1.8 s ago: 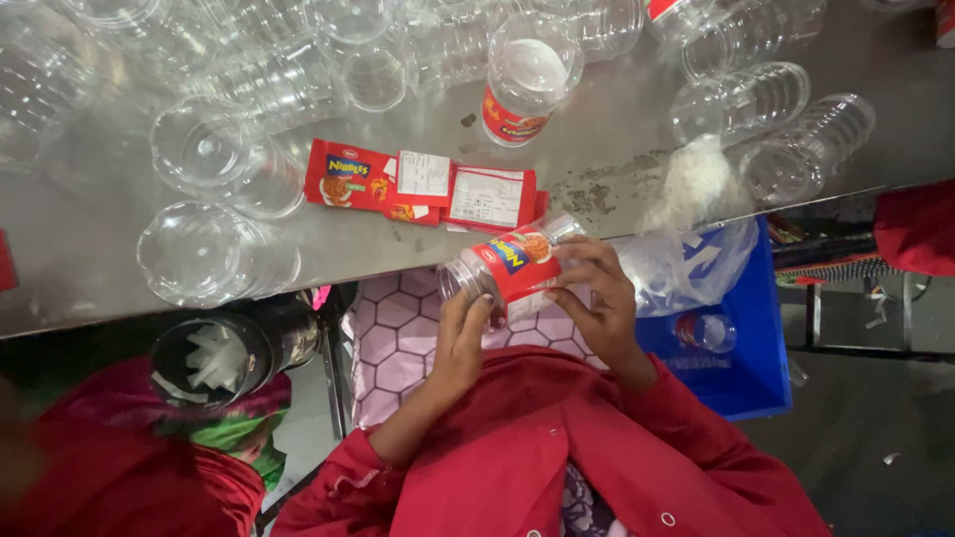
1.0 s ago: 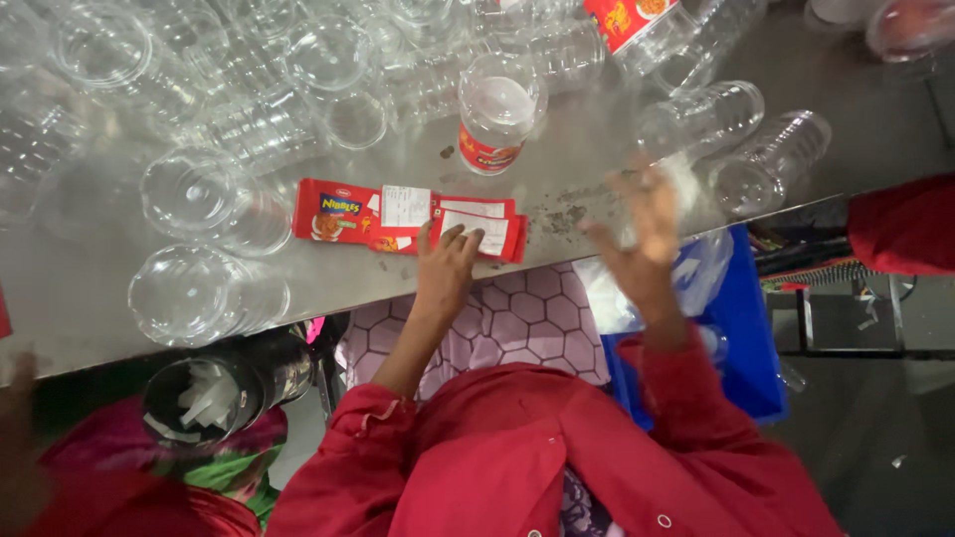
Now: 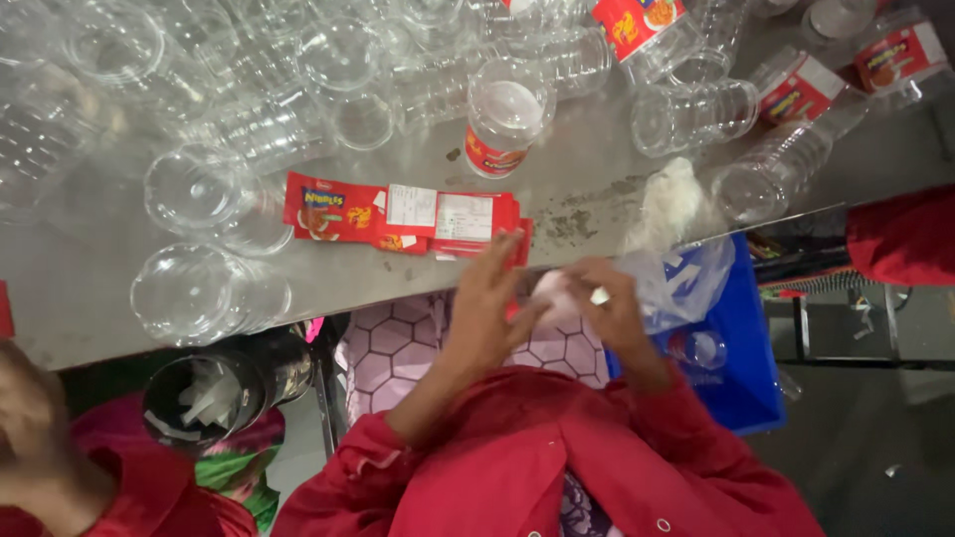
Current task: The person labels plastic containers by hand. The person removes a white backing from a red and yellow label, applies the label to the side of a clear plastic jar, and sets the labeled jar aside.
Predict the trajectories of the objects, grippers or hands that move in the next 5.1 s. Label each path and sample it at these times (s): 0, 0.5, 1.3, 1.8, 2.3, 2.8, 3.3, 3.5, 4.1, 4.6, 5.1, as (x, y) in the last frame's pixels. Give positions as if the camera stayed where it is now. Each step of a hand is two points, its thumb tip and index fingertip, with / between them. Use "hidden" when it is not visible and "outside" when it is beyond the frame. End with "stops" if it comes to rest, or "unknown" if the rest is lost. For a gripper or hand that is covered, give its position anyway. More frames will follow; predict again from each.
red and yellow label: (552, 295) (522, 330) (515, 340) (469, 314) (504, 291) (546, 320) (526, 322) (530, 327) (511, 307) (530, 319) (510, 332)
left hand: (538, 293)/(520, 270) (522, 322)/(519, 306) (518, 326)/(513, 314) (437, 285)/(437, 270) (490, 314)/(495, 286) (540, 323)/(543, 308) (527, 322)/(524, 305) (531, 322)/(525, 312) (543, 329)/(545, 320) (504, 306)/(516, 301) (332, 270)/(255, 256)
right hand: (576, 282)/(574, 272) (536, 294)/(533, 293) (531, 318)/(532, 308) (526, 318)/(520, 306) (522, 301)/(523, 295) (552, 293)/(549, 302) (535, 297)/(530, 301) (551, 306)/(550, 294) (549, 326)/(550, 315) (688, 269)/(694, 260) (537, 323)/(527, 318)

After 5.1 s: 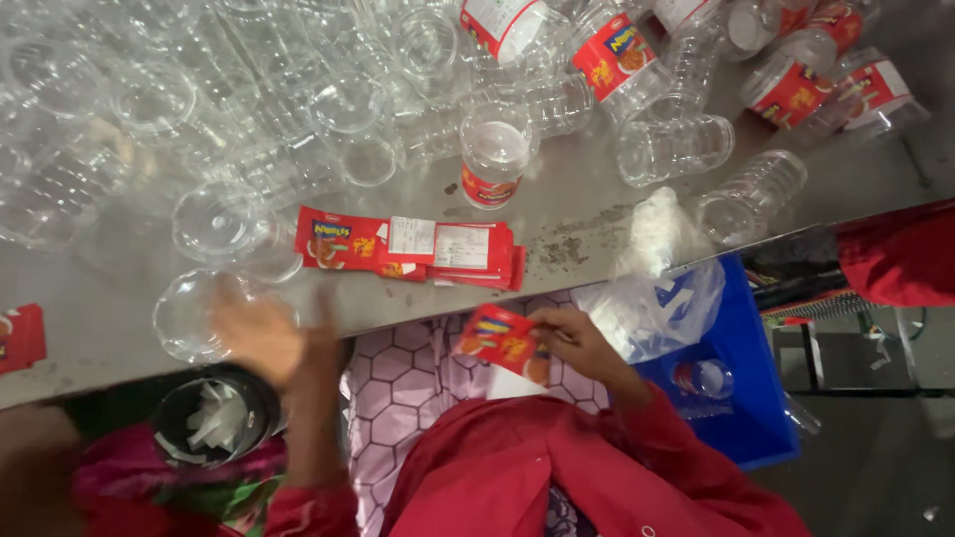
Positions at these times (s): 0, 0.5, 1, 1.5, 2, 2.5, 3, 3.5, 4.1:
clear plastic jar: (216, 315) (334, 294) (366, 312) (484, 367) (492, 368) (485, 297) (507, 309) (810, 68) (810, 68)
red and yellow label: (506, 346) (547, 327) (551, 313) (488, 395) (498, 369) (489, 300) (505, 312) (812, 60) (812, 60)
red and yellow label: hidden hidden hidden hidden hidden hidden hidden (437, 251) (529, 340)
left hand: (333, 293)/(260, 283) (373, 322)/(366, 285) (375, 295)/(300, 270) (465, 361)/(464, 308) (467, 391)/(467, 324) (477, 343)/(472, 322) (476, 336)/(482, 337) (475, 279)/(481, 255) (532, 322)/(529, 311)
right hand: (534, 337)/(524, 332) (569, 310)/(559, 302) (576, 303)/(569, 296) (510, 371)/(515, 359) (520, 350)/(529, 338) (520, 330)/(582, 278) (553, 322)/(558, 255) (538, 272)/(556, 230) (538, 298)/(533, 291)

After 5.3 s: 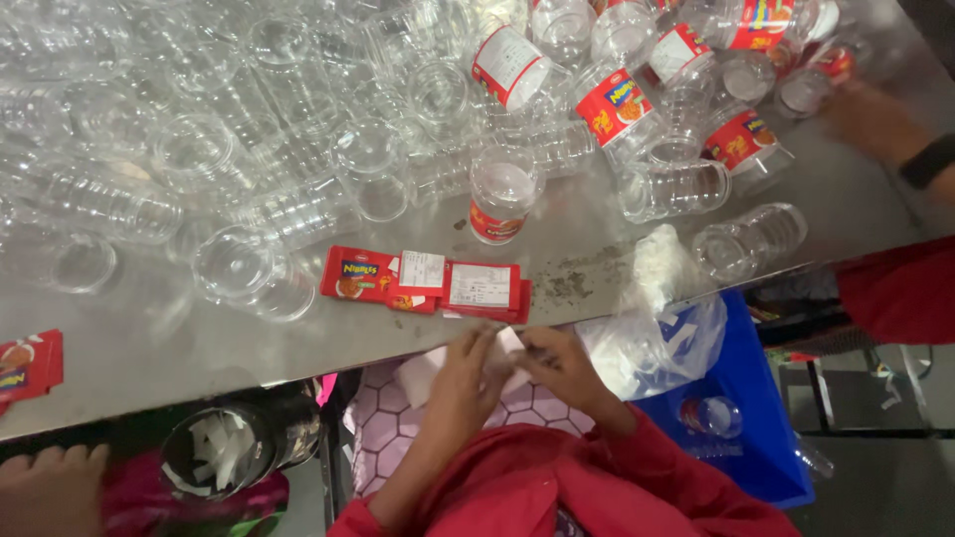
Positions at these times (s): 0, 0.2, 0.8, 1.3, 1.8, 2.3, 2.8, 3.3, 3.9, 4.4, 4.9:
clear plastic jar: (254, 273) (254, 273) (254, 273) (254, 273) (303, 274) (421, 353) (502, 405) (508, 397) (491, 331) (679, 174) (738, 123)
red and yellow label: (492, 358) (516, 368) (508, 362) (504, 395) (546, 376) (555, 343) (501, 405) (496, 389) (488, 329) (652, 161) (721, 126)
left hand: (493, 363)/(479, 323) (518, 362)/(508, 350) (523, 360)/(521, 340) (503, 343)/(520, 356) (348, 302)/(273, 258) (443, 347)/(378, 290) (480, 413)/(482, 342) (476, 415)/(472, 358) (492, 372)/(497, 352) (489, 318)/(478, 280) (485, 321)/(491, 299)
right hand: (517, 357)/(522, 356) (529, 340)/(526, 343) (573, 313)/(562, 315) (553, 385)/(544, 343) (575, 353)/(564, 344) (588, 337)/(581, 330) (527, 400)/(538, 384) (540, 375)/(545, 362) (529, 367)/(534, 349) (660, 224)/(767, 192) (520, 317)/(514, 303)

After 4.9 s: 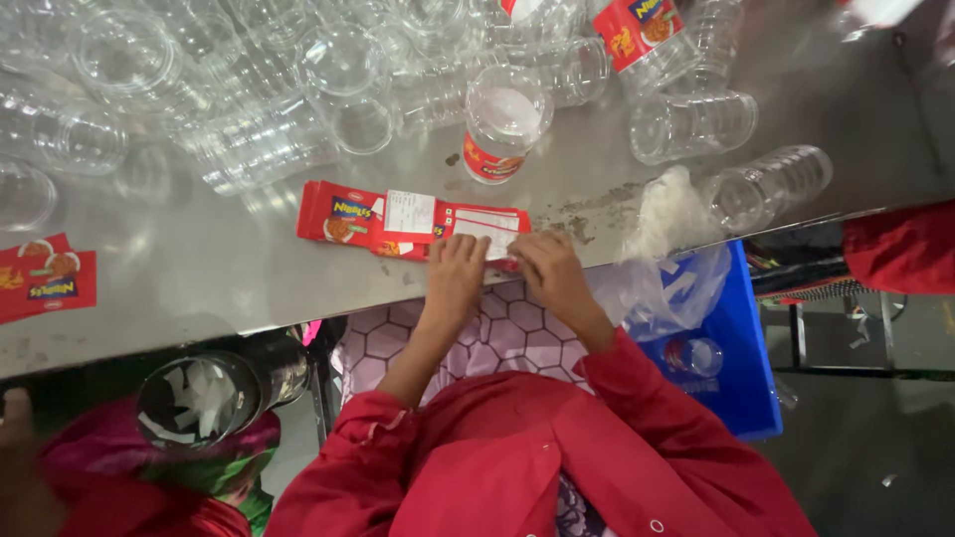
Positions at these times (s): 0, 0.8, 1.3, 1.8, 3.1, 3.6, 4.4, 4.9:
red and yellow label: (448, 234) (530, 320) (513, 333) (515, 336) (525, 305) (525, 300) (512, 307) (483, 335)
left hand: (478, 267)/(486, 244) (526, 308)/(522, 298) (513, 311)/(511, 300) (516, 316)/(513, 306) (523, 315)/(521, 303) (530, 318)/(528, 309) (538, 321)/(537, 311) (491, 290)/(501, 283)
right hand: (517, 265)/(512, 250) (534, 281)/(536, 275) (519, 310)/(519, 299) (524, 307)/(527, 298) (534, 300)/(531, 292) (534, 319)/(538, 307) (548, 309)/(544, 305) (654, 281)/(656, 268)

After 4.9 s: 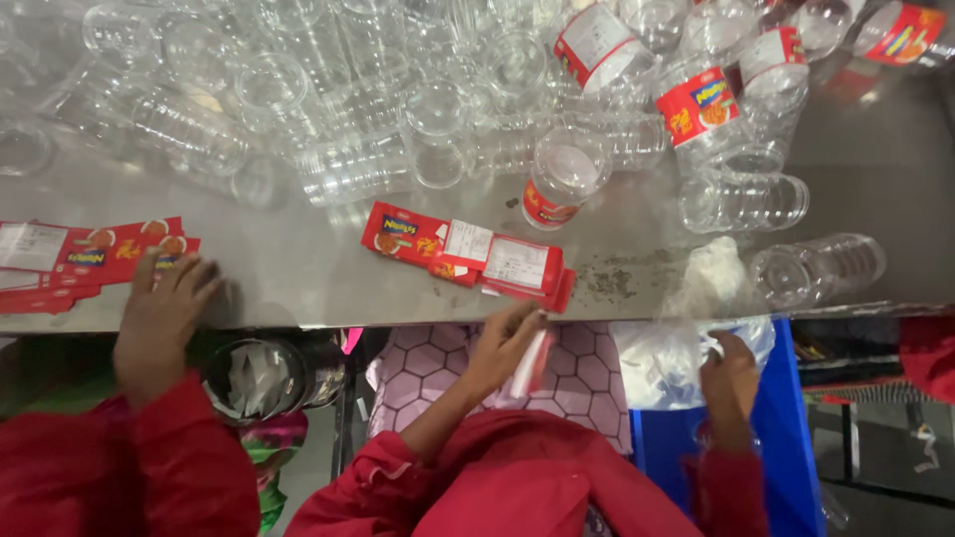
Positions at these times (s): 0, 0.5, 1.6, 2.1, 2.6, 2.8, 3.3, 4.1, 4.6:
clear plastic jar: (358, 169) (358, 169) (565, 378) (569, 379) (570, 298) (574, 308) (793, 171) outside outside
red and yellow label: (528, 361) (568, 353) (572, 387) (585, 365) (582, 292) (589, 300) (782, 153) outside outside
red and yellow label: hidden hidden hidden hidden hidden hidden hidden (581, 266) (557, 309)
left hand: (543, 319)/(553, 314) (359, 205)/(319, 190) (539, 353)/(537, 314) (532, 387)/(538, 328) (539, 342)/(550, 331) (553, 348)/(562, 333) (531, 284)/(520, 255) (559, 318)/(569, 294) (585, 334)/(577, 324)
right hand: (706, 343)/(709, 330) (597, 363)/(588, 354) (580, 374)/(584, 364) (594, 362)/(597, 351) (591, 352)/(618, 325) (591, 344)/(605, 329) (716, 257)/(836, 236) (635, 267)/(633, 257) (596, 319)/(591, 326)

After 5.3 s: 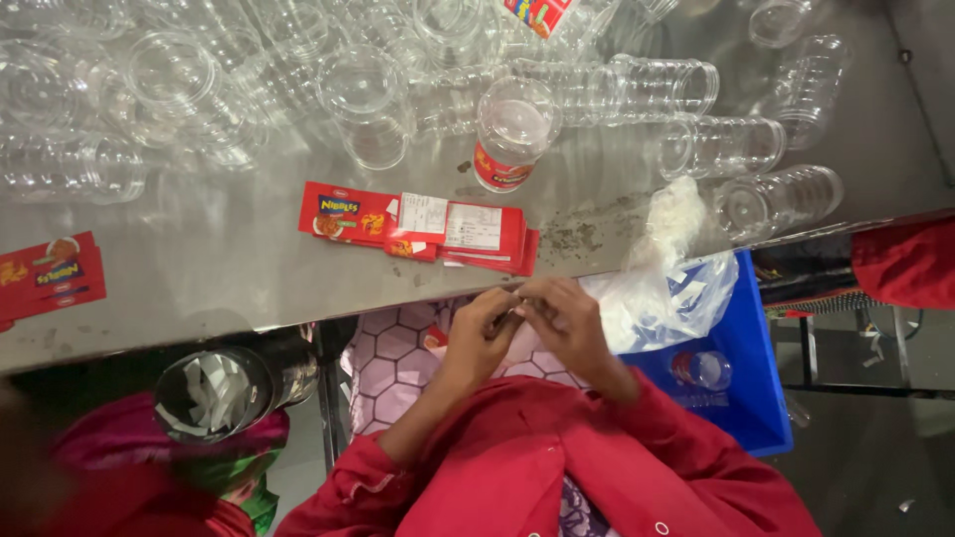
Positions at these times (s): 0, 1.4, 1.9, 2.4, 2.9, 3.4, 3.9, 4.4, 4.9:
clear plastic jar: (367, 104) (367, 104) (367, 104) (367, 104) (367, 104) (461, 298) (518, 357) (533, 281) (524, 296)
red and yellow label: (510, 331) (486, 321) (525, 316) (529, 316) (541, 346) (588, 298) (524, 370) (524, 287) (523, 303)
left hand: (522, 314)/(518, 300) (524, 311)/(525, 298) (531, 312)/(530, 294) (518, 303)/(522, 300) (437, 187)/(405, 134) (464, 292)/(428, 236) (492, 359)/(490, 302) (503, 328)/(505, 301) (511, 340)/(505, 323)
right hand: (538, 300)/(537, 292) (533, 298)/(531, 288) (591, 299)/(592, 285) (681, 284)/(681, 278) (563, 333)/(556, 329) (612, 285)/(604, 278) (531, 345)/(542, 336) (552, 326)/(561, 296) (556, 313)/(587, 258)

